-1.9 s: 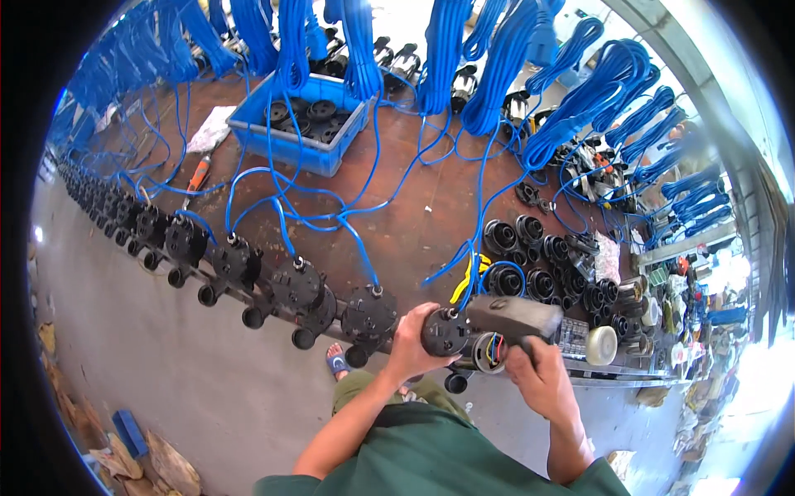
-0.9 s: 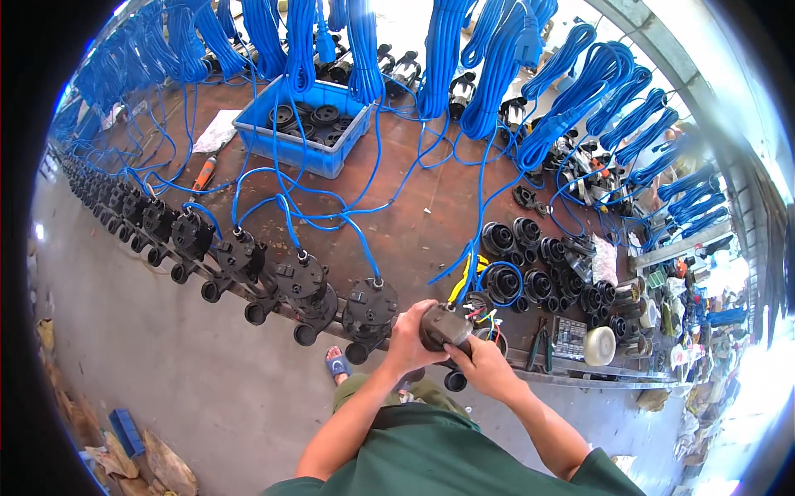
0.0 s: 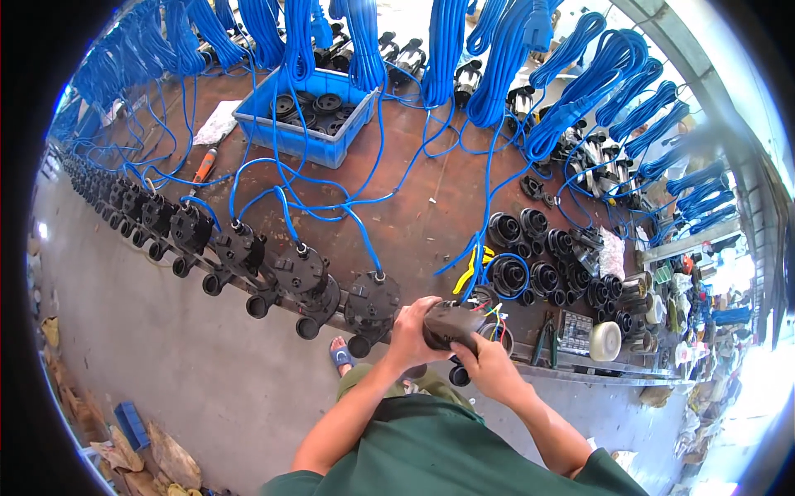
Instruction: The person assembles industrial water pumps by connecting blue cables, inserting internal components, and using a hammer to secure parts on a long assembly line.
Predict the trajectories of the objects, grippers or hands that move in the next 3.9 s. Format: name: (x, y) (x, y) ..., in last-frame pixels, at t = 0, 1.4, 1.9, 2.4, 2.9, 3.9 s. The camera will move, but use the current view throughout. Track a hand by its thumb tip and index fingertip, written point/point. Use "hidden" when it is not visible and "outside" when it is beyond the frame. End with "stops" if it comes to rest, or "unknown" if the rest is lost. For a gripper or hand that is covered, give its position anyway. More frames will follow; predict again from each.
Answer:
steel hammer with dark handle: (457, 332) (492, 364) (493, 356) (496, 349) stops
left hand: (454, 346)/(440, 300) (411, 370)/(406, 359) (414, 373)/(406, 355) (418, 372)/(413, 365) (409, 369)/(404, 364) (412, 375)/(406, 368)
right hand: (468, 346)/(471, 347) (470, 399)/(473, 411) (472, 391)/(470, 409) (486, 379)/(469, 398) (490, 378)/(478, 398) (486, 385)/(476, 402)

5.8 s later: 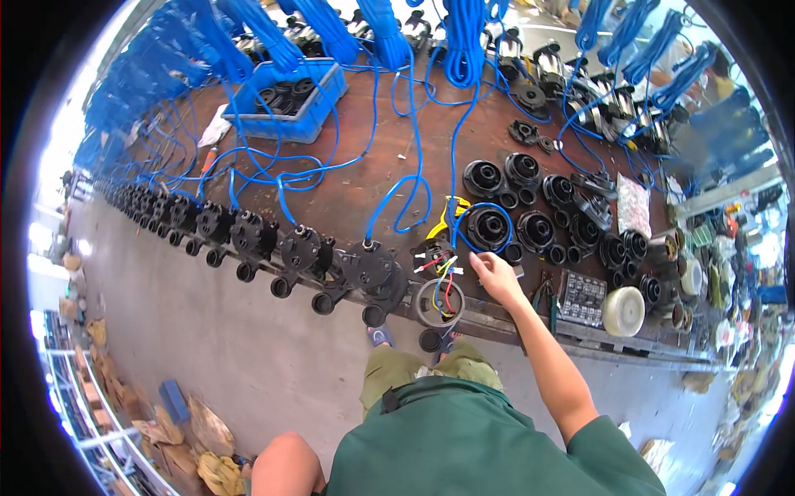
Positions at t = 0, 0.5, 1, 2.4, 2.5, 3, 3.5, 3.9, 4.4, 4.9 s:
black pump top cover with blue cable: (434, 258) (444, 243) (501, 257) (466, 274) (462, 275) (465, 278) (446, 288) (435, 293) (435, 302) (428, 299)
right hand: (470, 258)/(477, 261) (454, 216)/(446, 229) (520, 225)/(502, 212) (491, 246)/(482, 233) (490, 247)/(482, 234) (498, 248)/(488, 235) (489, 255)/(477, 243) (484, 257)/(474, 249) (488, 268)/(477, 260) (457, 273)/(449, 266)

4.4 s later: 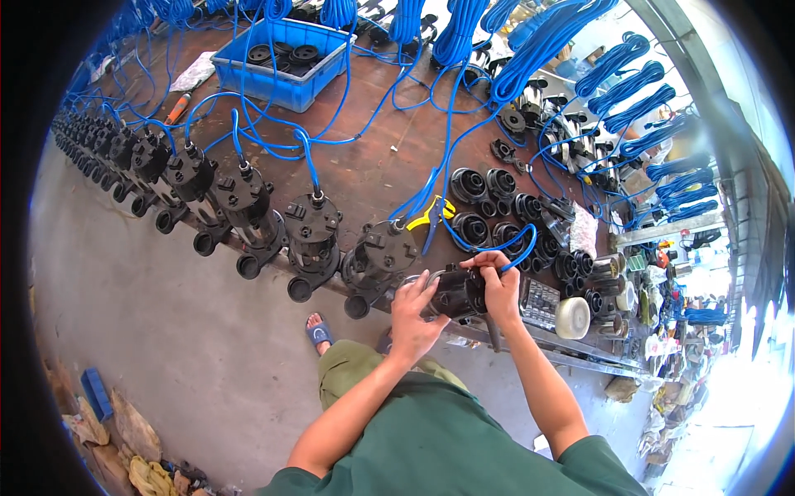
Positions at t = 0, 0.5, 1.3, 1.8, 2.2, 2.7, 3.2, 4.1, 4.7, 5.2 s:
steel hammer with dark handle: (492, 330) (492, 330) (469, 294) (489, 343) (502, 321) (546, 309) (472, 303) (462, 301) (514, 344) (478, 364)
black pump top cover with blue cable: (458, 291) (451, 289) (446, 296) (448, 295) (447, 295) (457, 293) (454, 293) (447, 297) (428, 307) (404, 329)
left hand: (445, 318)/(437, 278) (430, 310)/(418, 271) (447, 299)/(444, 271) (449, 300)/(445, 269) (453, 297)/(445, 269) (468, 321)/(451, 263) (469, 316)/(455, 267) (461, 321)/(448, 269) (422, 347)/(397, 296) (407, 348)/(404, 331)
right hand: (484, 266)/(475, 258) (460, 267)/(453, 261) (464, 310)/(481, 303) (501, 348)/(501, 349) (514, 337)/(515, 334) (522, 328)/(518, 329) (471, 323)/(478, 319) (471, 324)/(472, 326) (504, 351)/(506, 364) (483, 366)/(482, 385)

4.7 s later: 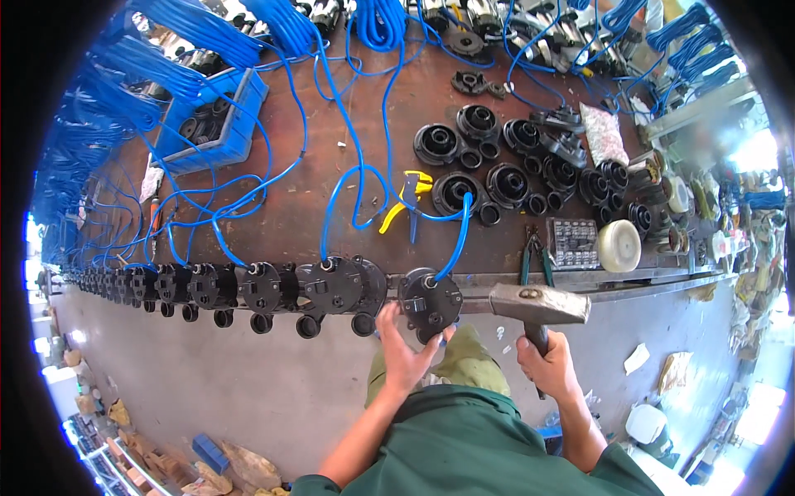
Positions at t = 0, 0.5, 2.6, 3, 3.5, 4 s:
steel hammer with dark handle: (537, 319) (509, 336) (487, 374) (495, 364) (528, 363) (444, 309)
black pump top cover with blue cable: (431, 301) (431, 316) (429, 305) (430, 307) (427, 303) (440, 288)
left hand: (440, 342)/(393, 303) (440, 334)/(433, 317) (444, 335)/(433, 309) (427, 355)/(400, 328) (459, 318)/(401, 274) (461, 311)/(411, 271)
right hand: (514, 342)/(521, 354) (501, 354)/(507, 373) (490, 370)/(496, 366) (492, 375)/(497, 368) (503, 369)/(506, 353) (451, 331)/(464, 322)

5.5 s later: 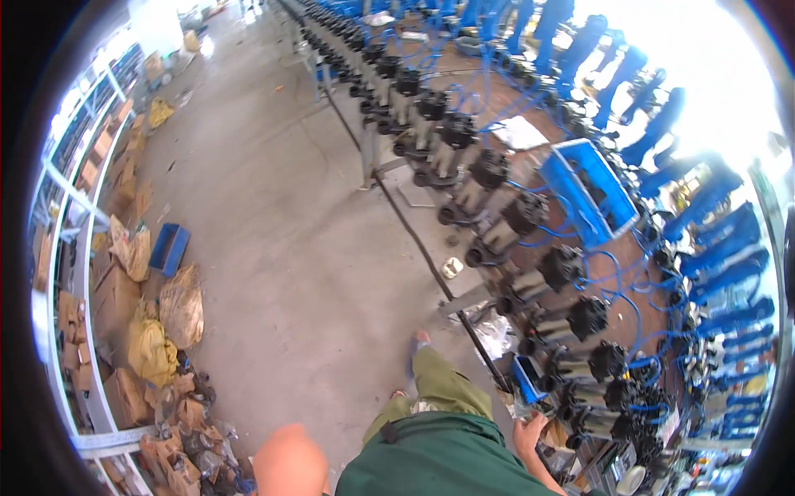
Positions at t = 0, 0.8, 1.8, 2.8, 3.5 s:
left hand: outside/(269, 480) (200, 147)/(198, 156) outside (367, 19)/(370, 19) (361, 21)/(366, 22)
right hand: (518, 420)/(533, 412) (273, 114)/(275, 114) (314, 121)/(312, 124) (262, 74)/(260, 77) (270, 71)/(267, 72)

